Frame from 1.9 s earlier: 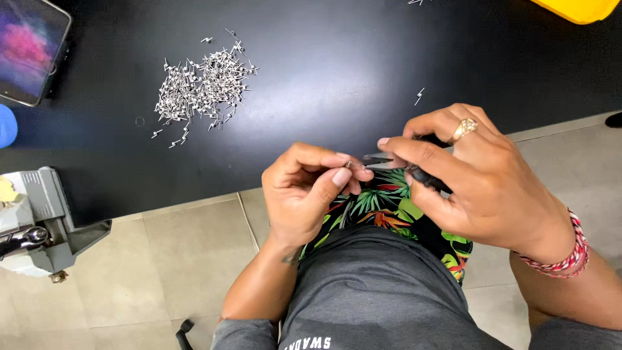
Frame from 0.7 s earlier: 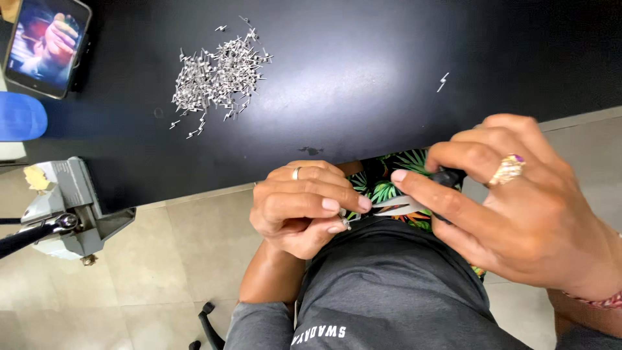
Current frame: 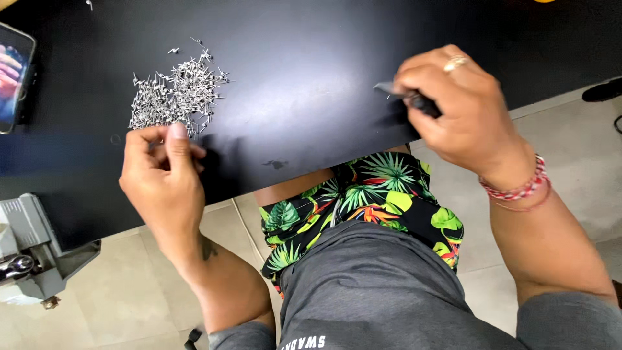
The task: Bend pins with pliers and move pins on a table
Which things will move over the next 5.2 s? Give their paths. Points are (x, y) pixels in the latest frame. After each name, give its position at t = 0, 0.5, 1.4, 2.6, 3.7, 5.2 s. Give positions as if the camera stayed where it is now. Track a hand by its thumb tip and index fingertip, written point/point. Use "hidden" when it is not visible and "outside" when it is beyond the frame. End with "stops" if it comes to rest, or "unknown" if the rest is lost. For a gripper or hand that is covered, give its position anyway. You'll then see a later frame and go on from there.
black-handled pliers: (410, 98) (422, 111) (394, 153) (376, 154) (364, 167) (369, 185)
black-handled pin holder tool: (165, 148) (333, 165) (306, 176) (304, 165) (304, 182) hidden
silver pin: (390, 95) (375, 125) (314, 134) (321, 142) (315, 155) (321, 186)
left hand: (176, 125)/(175, 138) (354, 153)/(354, 135) (306, 143)/(312, 137) (328, 154)/(316, 139) (304, 151)/(308, 157) (316, 188)/(312, 186)
right hand: (416, 94)/(399, 90) (383, 121)/(405, 115) (389, 148)/(364, 129) (380, 157)/(352, 135) (368, 171)/(346, 156) (373, 180)/(344, 168)

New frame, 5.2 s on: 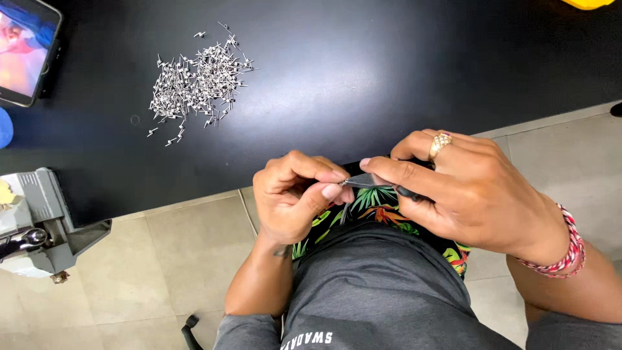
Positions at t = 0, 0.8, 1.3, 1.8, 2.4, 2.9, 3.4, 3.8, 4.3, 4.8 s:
black-handled pliers: (394, 184) outside (380, 119) (404, 118) (450, 110) (435, 123) (416, 141) (389, 159) (387, 163) (384, 183)
black-handled pin holder tool: hidden (218, 141) (273, 147) (294, 142) (335, 161) (337, 169) (336, 173) (318, 184) (309, 171) (318, 193)
small bunch of silver pins: hidden outside (366, 89) (368, 106) stops
silver pin: hidden hidden hidden hidden (390, 138) (380, 150) (355, 143) (333, 142) (337, 143) (334, 169)
left hand: (338, 183)/(335, 181) (185, 108)/(222, 113) (272, 128)/(277, 117) (298, 131)/(305, 111) (366, 151)/(368, 143) (370, 157)/(366, 155) (349, 150)/(352, 144) (325, 151)/(329, 145) (336, 153)/(331, 139) (323, 162)/(330, 169)
right hand: (397, 180)/(370, 165) outside (400, 130)/(375, 119) (411, 104)/(388, 112) (402, 128)/(423, 118) (391, 141)/(408, 132) (395, 149)/(387, 135) (385, 154)/(360, 136) (395, 164)/(367, 142) (388, 184)/(364, 168)

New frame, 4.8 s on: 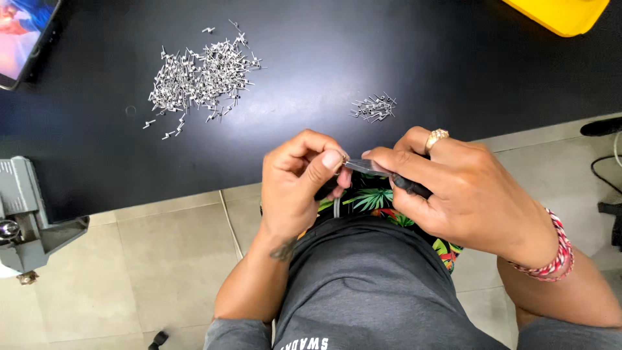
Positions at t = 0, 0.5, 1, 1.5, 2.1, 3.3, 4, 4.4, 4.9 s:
black-handled pliers: (393, 177) (403, 174) (403, 170) (394, 201) (418, 106) (431, 92) (425, 132) (398, 144) (405, 153)
black-handled pin holder tool: (328, 185) (338, 186) (327, 177) (269, 153) (206, 129) (340, 149) (334, 157) (335, 170) (329, 155)
silver pin: (345, 161) (354, 159) (343, 161) (344, 196) hidden hidden hidden hidden hidden
silver pin: hidden hidden hidden hidden hidden (382, 118) (355, 124) (351, 128) (355, 129)
left hand: (336, 153)/(340, 162) (352, 171)/(341, 173) (341, 167)/(335, 162) (333, 193)/(336, 191) (190, 92)/(194, 113) (363, 137)/(367, 125) (347, 131)/(351, 125) (344, 136)/(342, 132) (356, 146)/(352, 126)
right hand: (395, 179)/(374, 162) (407, 169)/(381, 157) (407, 162)/(382, 142) (399, 192)/(372, 177) (418, 108)/(407, 97) (392, 103)/(409, 94) (402, 136)/(397, 122) (397, 140)/(373, 123) (402, 157)/(383, 135)

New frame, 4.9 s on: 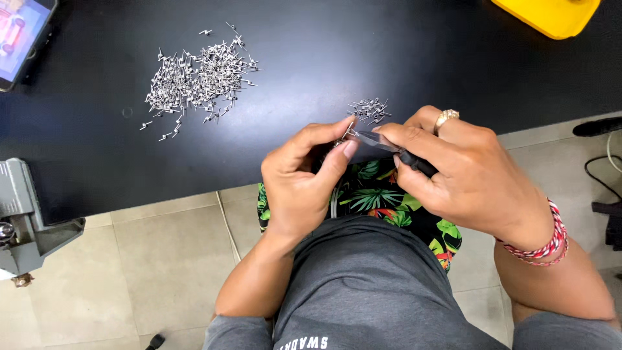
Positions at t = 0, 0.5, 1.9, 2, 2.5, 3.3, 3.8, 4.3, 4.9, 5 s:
black-handled pliers: (400, 154) (404, 163) (393, 123) (399, 122) (392, 110) (432, 129) (432, 121) (407, 154) stops
black-handled pin holder tool: (326, 156) (334, 170) (222, 150) (252, 151) (317, 149) (357, 160) (352, 161) (338, 168) (339, 157) (333, 156)
silver pin: (351, 129) (353, 148) hidden hidden hidden hidden hidden hidden hidden hidden
silver pin: hidden hidden hidden hidden hidden (390, 143) (386, 140) (359, 132) (364, 133) (364, 130)
left hand: (352, 146)/(348, 126) (353, 163)/(345, 158) (235, 131)/(226, 90) (257, 130)/(252, 99) (328, 149)/(331, 132) (379, 150)/(371, 128) (376, 147)/(381, 137) (350, 141)/(351, 135) (360, 152)/(353, 123) (360, 146)/(341, 114)
right hand: (398, 157)/(378, 136) (403, 160)/(380, 150) (409, 112)/(385, 119) (412, 116)/(388, 121) (402, 103)/(386, 107) (394, 139)/(407, 131) (404, 137)/(408, 122) (400, 160)/(379, 136) (401, 159)/(382, 137) (402, 159)/(384, 139)

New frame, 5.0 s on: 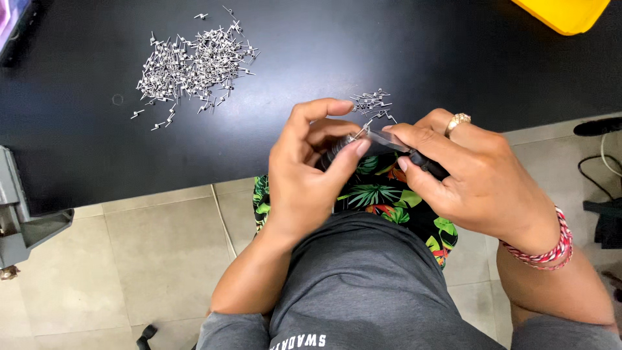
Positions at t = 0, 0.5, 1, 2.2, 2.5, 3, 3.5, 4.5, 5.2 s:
black-handled pliers: (410, 153) (409, 153) (409, 161) (419, 171) (415, 167) (420, 164) (423, 160) (408, 169) (416, 178)
black-handled pin holder tool: (335, 153) hidden hidden (339, 180) (343, 176) (344, 169) (340, 170) (328, 168) (353, 200)
silver pin: (368, 125) (361, 125) (363, 141) (377, 158) (374, 155) (368, 149) (361, 149) (362, 152) (368, 162)
left hand: (364, 143)/(345, 109) (350, 134)/(353, 119) (355, 154)/(357, 142) (366, 173)/(368, 167) (368, 169)/(369, 161) (364, 163)/(362, 158) (354, 162)/(353, 159) (352, 149)/(355, 150) (366, 176)/(352, 175)
right hand: (406, 157)/(389, 135) (404, 159)/(390, 135) (401, 168)/(388, 150) (411, 169)/(396, 163) (409, 165)/(391, 158) (414, 165)/(394, 145) (420, 154)/(404, 138) (409, 170)/(390, 153) (418, 173)/(398, 165)

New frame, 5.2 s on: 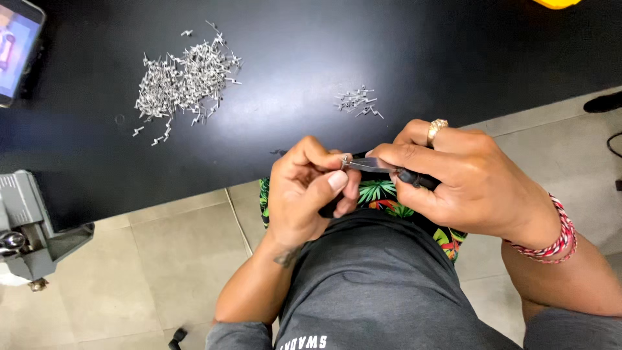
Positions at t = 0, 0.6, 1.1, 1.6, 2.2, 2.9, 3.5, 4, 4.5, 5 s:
black-handled pliers: (397, 172) (403, 164) (391, 182) (391, 165) (385, 176) (392, 186) (393, 177) (382, 193) (415, 117) (376, 113)
black-handled pin holder tool: (332, 199) (323, 175) (317, 186) (315, 191) (322, 191) (329, 209) (316, 187) (302, 200) (167, 127) (255, 137)
silver pin: (346, 160) (341, 157) (342, 176) (327, 155) (336, 165) (342, 176) (332, 173) (333, 191) hidden hidden
left hand: (343, 175)/(330, 174) (338, 163)/(335, 158) (335, 180)/(334, 177) (317, 159)/(325, 154) (329, 163)/(332, 164) (339, 189)/(333, 186) (328, 179)/(323, 173) (327, 193)/(323, 190) (185, 101)/(174, 115) (264, 140)/(257, 120)
right hand: (399, 166)/(376, 161) (403, 160)/(380, 143) (391, 174)/(369, 165) (394, 163)/(369, 146) (390, 170)/(364, 161) (393, 187)/(372, 170) (399, 170)/(371, 151) (380, 182)/(357, 172) (416, 121)/(409, 114) (394, 111)/(371, 107)

